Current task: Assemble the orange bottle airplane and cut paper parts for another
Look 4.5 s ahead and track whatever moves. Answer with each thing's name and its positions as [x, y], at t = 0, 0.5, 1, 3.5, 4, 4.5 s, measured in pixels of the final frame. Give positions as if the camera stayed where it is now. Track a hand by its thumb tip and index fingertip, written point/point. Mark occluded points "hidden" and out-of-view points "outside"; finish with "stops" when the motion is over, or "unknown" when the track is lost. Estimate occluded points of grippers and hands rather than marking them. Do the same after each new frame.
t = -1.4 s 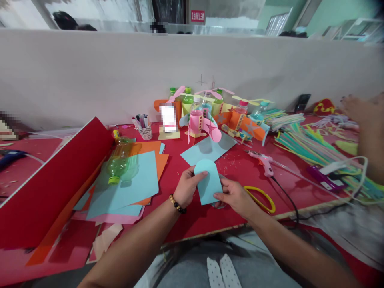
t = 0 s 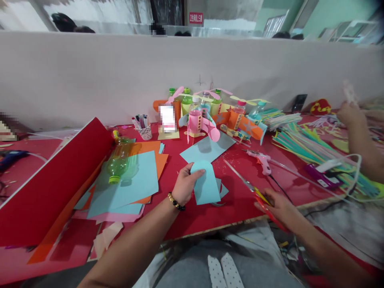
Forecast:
light blue arch-shaped paper cutout: [206, 182] [206, 184] [205, 184] [202, 193] [201, 194] [204, 183]
scissors with red and yellow handles: [256, 194] [246, 197] [233, 201] hidden [248, 208] [247, 201]
left hand: [206, 170]/[203, 169] [203, 170]/[201, 167] [203, 170]/[199, 168] [207, 178]/[207, 173] [208, 178]/[206, 176] [206, 171]/[205, 169]

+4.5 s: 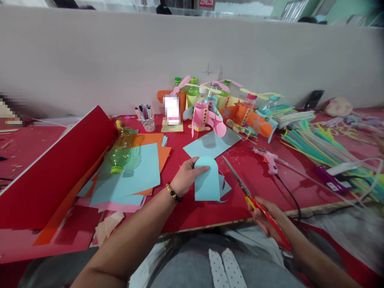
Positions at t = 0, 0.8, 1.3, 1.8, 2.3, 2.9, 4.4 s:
light blue arch-shaped paper cutout: [207, 179] [209, 188] [209, 188] [206, 173] [199, 159] [197, 157] [191, 160]
scissors with red and yellow handles: [252, 200] [255, 201] [254, 191] [222, 159] [214, 151] [214, 153] [208, 157]
left hand: [210, 167]/[209, 165] [203, 161]/[202, 161] [205, 172]/[203, 161] [199, 156]/[199, 152] [200, 157]/[201, 156] [195, 153]/[195, 152] [188, 148]/[186, 150]
right hand: [252, 208]/[251, 212] [250, 212]/[254, 209] [244, 205]/[249, 200] [212, 172]/[218, 164] [205, 163]/[213, 156] [206, 167]/[212, 160] [203, 170]/[209, 164]

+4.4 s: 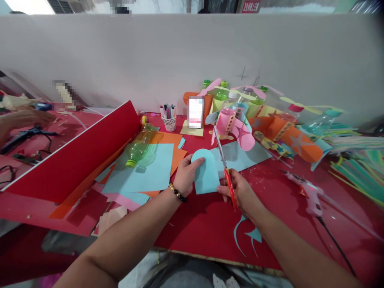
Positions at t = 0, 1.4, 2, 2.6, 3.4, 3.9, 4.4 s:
light blue arch-shaped paper cutout: [206, 171] [194, 165] [194, 164] [194, 165] [194, 164] [192, 164] [188, 164]
scissors with red and yellow handles: [227, 172] [221, 181] stops
left hand: [205, 157]/[203, 158] [193, 150]/[190, 147] stops
right hand: [218, 186]/[225, 180] [229, 190]/[219, 194] [229, 189]/[219, 194] [230, 190]/[219, 193] [231, 188]/[223, 196] [233, 188]/[224, 194] [231, 188]/[227, 196]

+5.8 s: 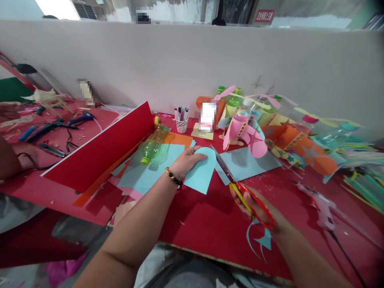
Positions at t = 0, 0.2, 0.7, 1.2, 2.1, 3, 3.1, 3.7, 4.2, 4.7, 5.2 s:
light blue arch-shaped paper cutout: [200, 170] [200, 170] [198, 170] [196, 170] [191, 170] [202, 160] [203, 160] [202, 159] [209, 165] [220, 197] [220, 197]
scissors with red and yellow handles: [236, 185] [236, 185] [236, 185] [235, 186] [235, 188] [240, 176] [240, 176] [244, 176] [270, 228] outside outside
light blue paper scraps: [260, 238] [260, 238] [260, 238] [260, 238] [260, 238] [260, 238] [260, 238] [260, 238] [260, 238] [260, 238] [292, 254]
left hand: [208, 156]/[206, 153] [209, 156]/[207, 154] [208, 158]/[206, 154] [205, 159]/[204, 155] [201, 161]/[201, 158] [204, 148]/[201, 148] [205, 149]/[201, 148] [203, 147]/[200, 147] [211, 154]/[209, 153] [226, 173]/[224, 159] [284, 287]/[287, 242]
right hand: [244, 191]/[236, 198] [245, 191]/[237, 198] [245, 192]/[239, 201] [246, 194]/[240, 202] [237, 199]/[242, 201] [248, 182]/[239, 190] [248, 182]/[238, 189] [253, 186]/[241, 191] unknown

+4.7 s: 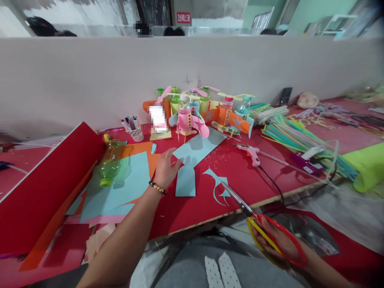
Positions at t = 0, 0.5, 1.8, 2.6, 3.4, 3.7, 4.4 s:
scissors with red and yellow handles: [254, 217] [267, 212] [248, 180] [240, 176] [241, 176] [243, 181] [243, 180]
light blue paper scraps: [218, 186] [236, 191] outside hidden hidden hidden hidden
left hand: [183, 160]/[179, 150] [241, 215]/[237, 187] [143, 251]/[140, 264] [213, 170]/[212, 172] [245, 211]/[250, 203] [243, 214]/[242, 204] [244, 211]/[239, 205]
right hand: [259, 216]/[256, 236] [274, 214]/[269, 235] [252, 191]/[253, 183] [251, 189]/[249, 182] [265, 193]/[261, 189] [254, 211]/[251, 202] [248, 211]/[246, 215]

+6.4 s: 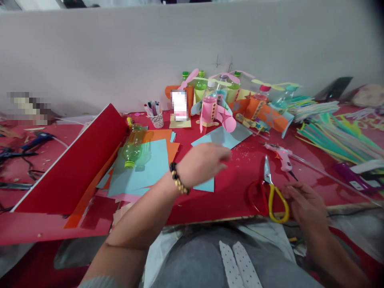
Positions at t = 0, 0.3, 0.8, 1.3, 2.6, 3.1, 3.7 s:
light blue arch-shaped paper cutout: [205, 182] [205, 182] [205, 182] [205, 182] [206, 156] [205, 156] [207, 158]

